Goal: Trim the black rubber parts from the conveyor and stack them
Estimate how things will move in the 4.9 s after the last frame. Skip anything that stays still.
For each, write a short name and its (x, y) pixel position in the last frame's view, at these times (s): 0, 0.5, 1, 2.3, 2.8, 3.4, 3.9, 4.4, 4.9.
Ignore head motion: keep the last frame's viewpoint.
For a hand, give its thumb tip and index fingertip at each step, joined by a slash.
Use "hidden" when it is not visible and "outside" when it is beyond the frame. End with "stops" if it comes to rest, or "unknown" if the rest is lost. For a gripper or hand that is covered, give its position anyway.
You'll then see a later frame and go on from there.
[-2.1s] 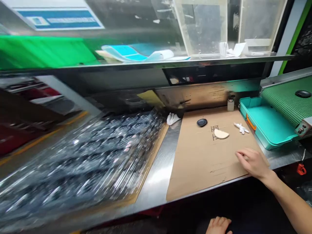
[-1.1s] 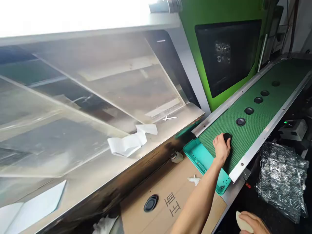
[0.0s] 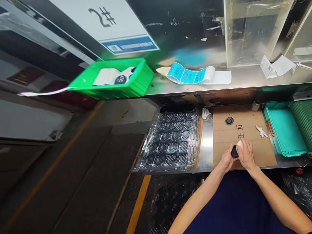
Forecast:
cream half-round sponge: (240, 146) (245, 145) (246, 145) (244, 146) (262, 142) (256, 139) (251, 139) (256, 145) (250, 142)
black rubber disc: (235, 151) (241, 152) (242, 152) (240, 149) (245, 149) (240, 146) (240, 145) (242, 141) (243, 144)
left hand: (232, 144)/(239, 148) (242, 142)/(248, 141) (242, 143)/(248, 143) (238, 144)/(243, 146) (238, 143)/(247, 144) (233, 140)/(242, 142) (236, 141)/(244, 141) (237, 137)/(249, 137) (235, 137)/(245, 139)
right hand: (239, 149)/(241, 139) (244, 147)/(241, 139) (244, 146)/(245, 138) (244, 148)/(244, 144) (264, 139)/(258, 139) (257, 137)/(254, 135) (252, 137)/(251, 135) (256, 143)/(256, 142) (250, 142)/(247, 138)

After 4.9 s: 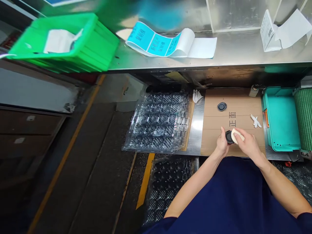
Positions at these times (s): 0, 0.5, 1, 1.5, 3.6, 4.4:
cream half-round sponge: (236, 136) (249, 142) (250, 144) (251, 145) stops
black rubber disc: (230, 136) (234, 136) (233, 133) (229, 131) (250, 173) hidden
orange-handled scissors: (288, 163) (288, 163) (288, 163) (288, 163) (296, 190) (244, 157)
left hand: (222, 127)/(234, 131) (227, 127)/(238, 129) (243, 140)/(226, 121) (239, 139)/(220, 119) (254, 172)/(252, 169) unknown
right hand: (236, 135)/(236, 130) (248, 140)/(247, 137) (250, 143)/(250, 140) (250, 143)/(251, 141) (289, 200)/(286, 196) (246, 166)/(250, 160)

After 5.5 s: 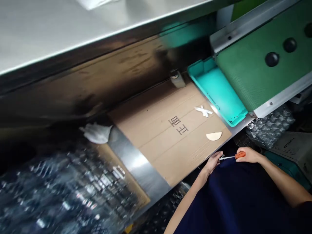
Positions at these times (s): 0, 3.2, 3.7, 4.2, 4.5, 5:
cream half-round sponge: (214, 136) (214, 136) (214, 136) (214, 136) (214, 136) (184, 156)
black rubber disc: (272, 59) (272, 59) (272, 59) (256, 83) (200, 129) (179, 164)
orange-handled scissors: (237, 155) hidden (251, 128) stops
left hand: (222, 152)/(223, 153) (22, 163)/outside (244, 96)/(247, 88) (260, 74)/(257, 73) (201, 128)/(192, 124) (175, 160)/(178, 158)
right hand: (239, 160)/(239, 154) (233, 157)/(233, 156) (241, 144)/(239, 143) (247, 143)/(242, 143) (222, 142)/(216, 137) (186, 165)/(183, 153)

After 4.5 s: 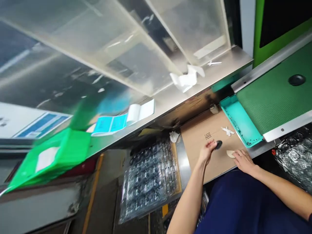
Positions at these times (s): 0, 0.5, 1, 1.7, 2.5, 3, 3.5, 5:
cream half-round sponge: (231, 154) (207, 165) (209, 150) (216, 158) (215, 155) (215, 158) (228, 149) (248, 177)
black rubber disc: (218, 144) (199, 173) (203, 161) (208, 153) hidden hidden (198, 155) hidden
left hand: (217, 143)/(214, 140) (199, 166)/(201, 166) (203, 158)/(206, 155) (207, 152)/(211, 149) (209, 154)/(212, 152) (210, 154)/(214, 153) (203, 157)/(196, 147) (270, 104)/(263, 96)
right hand: (236, 160)/(233, 156) (205, 173)/(205, 162) (206, 163)/(207, 156) (212, 157)/(216, 155) (213, 155)/(216, 149) (214, 156)/(215, 151) (225, 150)/(226, 146) (253, 178)/(250, 170)

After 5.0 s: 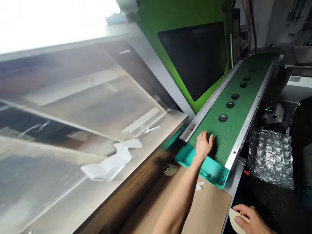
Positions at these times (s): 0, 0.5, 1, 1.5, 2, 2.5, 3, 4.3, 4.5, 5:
cream half-round sponge: (237, 221) (235, 179) (192, 221) outside (189, 230) (187, 216) (178, 224) (187, 222) stops
black rubber disc: (223, 118) (218, 138) outside outside outside outside outside outside outside outside
small twisted white cloth: (200, 186) (200, 186) (200, 186) (200, 186) (200, 186) (200, 186) (200, 186) outside outside outside
left hand: (212, 137)/(206, 133) (216, 137)/(216, 134) (181, 232)/(187, 221) outside outside/(187, 225) outside/(179, 227) outside outside outside outside
right hand: (237, 218)/(234, 209) (238, 178)/(233, 169) (191, 225)/(193, 207) outside/(186, 220) (187, 231)/(188, 214) (181, 218)/(185, 204) (166, 233)/(180, 209) outside outside outside

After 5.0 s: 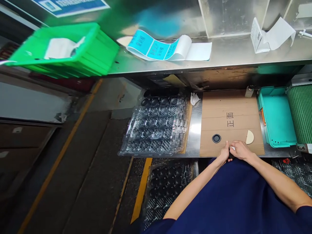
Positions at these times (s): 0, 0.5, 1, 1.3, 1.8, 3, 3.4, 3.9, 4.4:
cream half-round sponge: (250, 137) (250, 137) (250, 137) (250, 137) (253, 137) outside (246, 132) (236, 127) (244, 132)
black rubber disc: (231, 155) (230, 151) (224, 143) (214, 131) (219, 113) stops
black rubber disc: hidden hidden hidden hidden hidden outside (242, 132) (229, 135) (229, 137)
small twisted white cloth: (233, 148) (236, 146) (256, 133) (257, 136) (261, 143) stops
left hand: (228, 141)/(233, 151) (225, 139)/(235, 149) (219, 134)/(228, 140) (218, 129)/(216, 130) (221, 115)/(215, 109) outside (238, 128)/(243, 129) (224, 130)/(229, 131) (226, 130)/(231, 132)
right hand: (232, 148)/(233, 148) (234, 146)/(234, 146) (255, 133)/(256, 130) (251, 135)/(254, 130) (248, 144)/(248, 136) outside/(309, 143) (240, 133)/(240, 126) (232, 130)/(234, 123) (241, 133)/(242, 129)

